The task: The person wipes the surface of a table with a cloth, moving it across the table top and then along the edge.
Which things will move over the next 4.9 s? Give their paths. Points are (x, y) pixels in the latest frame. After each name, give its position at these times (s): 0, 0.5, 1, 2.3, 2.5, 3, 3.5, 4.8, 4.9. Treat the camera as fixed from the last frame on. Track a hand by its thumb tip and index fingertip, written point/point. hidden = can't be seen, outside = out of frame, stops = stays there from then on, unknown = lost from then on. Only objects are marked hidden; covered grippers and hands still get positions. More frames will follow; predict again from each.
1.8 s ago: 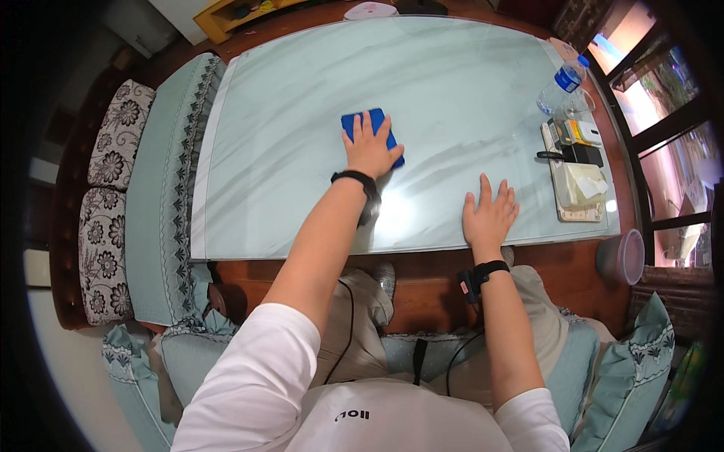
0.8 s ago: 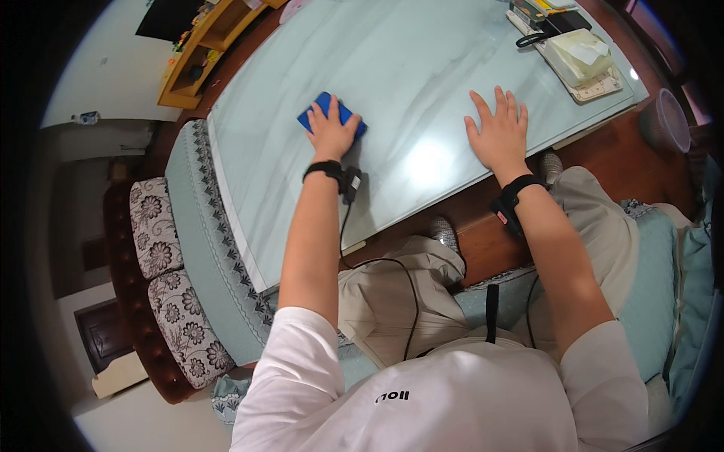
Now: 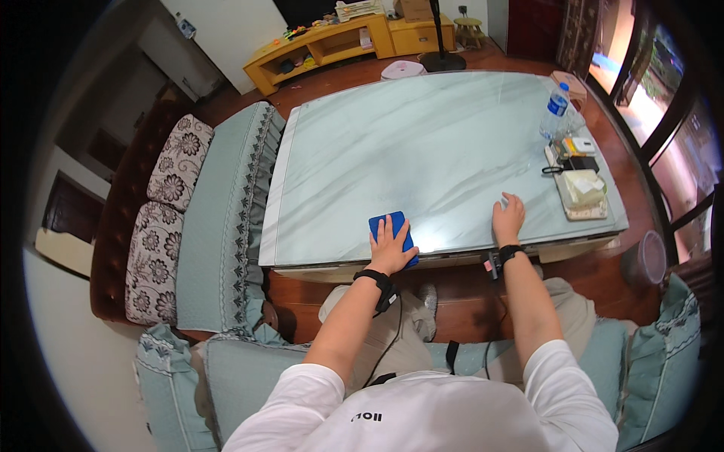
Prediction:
folded blue cloth: (393, 238) (388, 217) (380, 164) (394, 227) (391, 242) (394, 221) (389, 165) (371, 241) (372, 238)
left hand: (417, 251)/(405, 221) (414, 226)/(400, 199) (404, 170)/(389, 148) (416, 240)/(407, 210) (416, 252)/(408, 222) (418, 231)/(407, 203) (411, 171)/(398, 150) (395, 251)/(384, 221) (396, 249)/(385, 220)
right hand: (499, 201)/(506, 193) (472, 207)/(483, 218) (469, 213)/(480, 224) (472, 208)/(482, 219) (471, 208)/(479, 217) (467, 206)/(476, 217) (461, 222)/(470, 229) (465, 210)/(475, 218) (465, 210)/(475, 218)

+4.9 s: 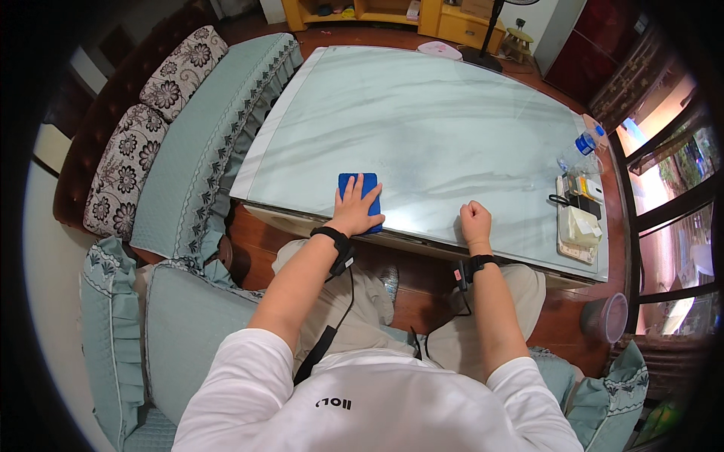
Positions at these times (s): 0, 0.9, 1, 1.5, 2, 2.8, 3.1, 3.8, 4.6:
folded blue cloth: (360, 202) (374, 136) (375, 129) (373, 137) (359, 187) (356, 165) (363, 139) (364, 130) (353, 138)
left hand: (381, 221)/(379, 187) (395, 146)/(388, 122) (396, 139)/(388, 116) (394, 146)/(387, 124) (379, 203)/(377, 173) (378, 178)/(374, 151) (385, 150)/(377, 126) (381, 141)/(377, 118) unknown

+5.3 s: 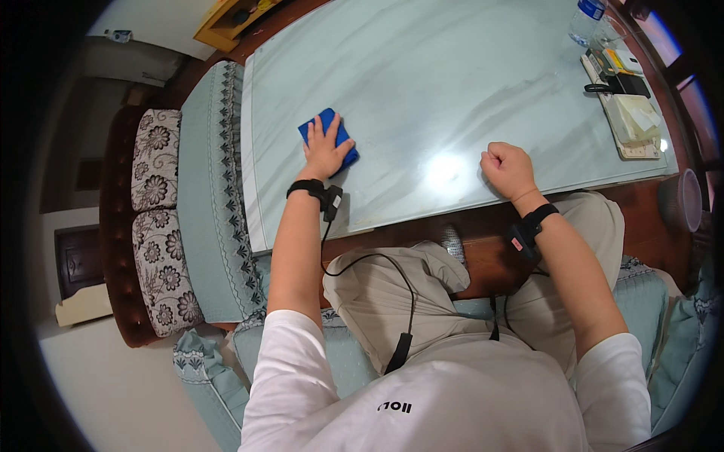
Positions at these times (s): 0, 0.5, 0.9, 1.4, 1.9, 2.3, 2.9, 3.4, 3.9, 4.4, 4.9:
folded blue cloth: (327, 140) (318, 111) (322, 130) (323, 200) (320, 173) (319, 153) (307, 110) (312, 130) (321, 199) (318, 189) (316, 180)
left hand: (352, 143)/(337, 116) (341, 107)/(324, 88) (346, 132)/(332, 105) (346, 208)/(334, 177) unknown
right hand: (486, 156)/(499, 166) (486, 160)/(500, 169) (485, 156)/(498, 166) (487, 149)/(501, 157) (490, 152)/(504, 161) (489, 156)/(503, 165) (487, 163)/(500, 173) (487, 158)/(498, 167) (491, 140)/(504, 150) (428, 140)/(446, 148) (432, 152)/(447, 159)

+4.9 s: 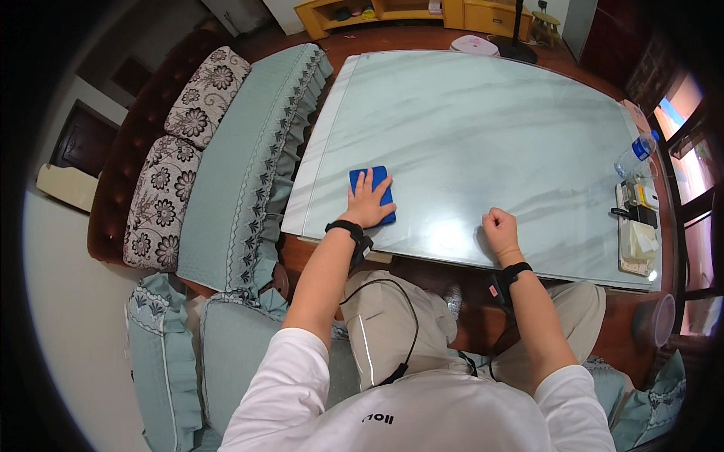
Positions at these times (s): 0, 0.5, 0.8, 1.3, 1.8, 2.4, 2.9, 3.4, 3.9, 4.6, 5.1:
folded blue cloth: (371, 195) (371, 157) (372, 137) (365, 171) hidden hidden hidden (365, 173) (339, 223) (342, 193) (347, 144)

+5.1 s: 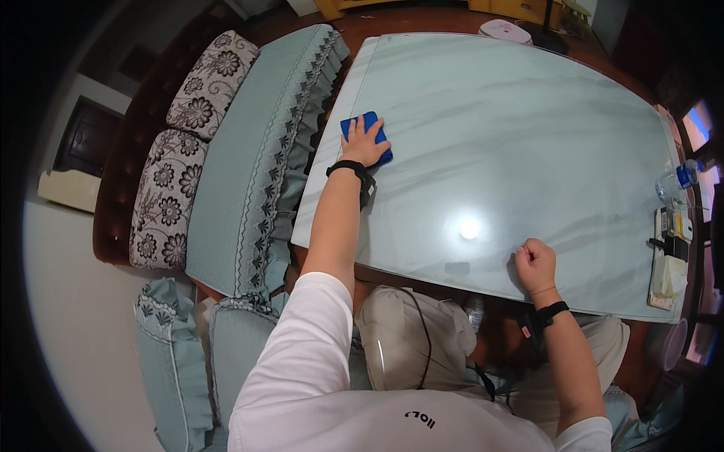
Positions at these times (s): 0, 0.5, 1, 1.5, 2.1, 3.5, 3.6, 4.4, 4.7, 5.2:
folded blue cloth: (366, 139) (364, 145) (343, 220) (340, 217) (353, 144) (321, 238) (320, 239) (333, 147) (331, 139) (328, 128)
left hand: (389, 146)/(380, 120) (385, 151)/(379, 128) (364, 232)/(362, 203) (360, 229)/(358, 199) (375, 149)/(368, 126) (338, 246)/(334, 217) (337, 246)/(334, 217) (357, 153)/(353, 128) unknown

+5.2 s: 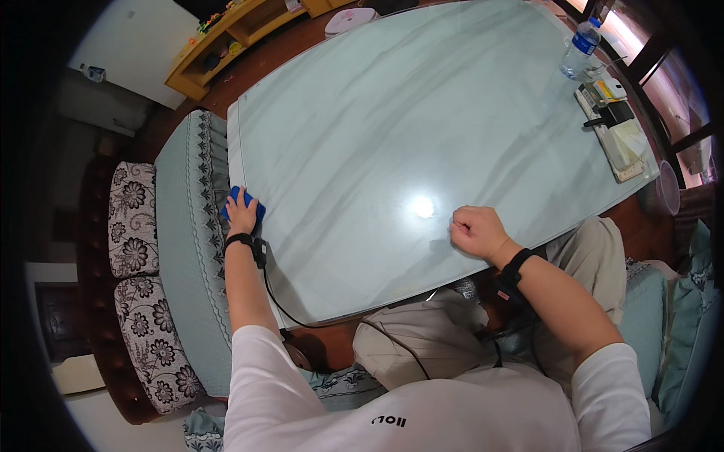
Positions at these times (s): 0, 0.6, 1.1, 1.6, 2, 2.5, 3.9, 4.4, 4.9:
folded blue cloth: (242, 209) (258, 284) (277, 304) (302, 300) (311, 296) hidden (266, 215) (309, 245) (365, 275)
left hand: (254, 206)/(241, 190) (274, 278)/(254, 264) (304, 293)/(268, 285) (347, 297)/(304, 278) (348, 288)/(314, 271) unknown
right hand: (453, 228)/(466, 232) (447, 219)/(458, 223) (445, 214)/(455, 217) (444, 210)/(454, 212) (445, 206)/(457, 210) (448, 211)/(462, 214) (444, 226)/(454, 230) (438, 225)/(446, 229) (444, 212)/(456, 217)

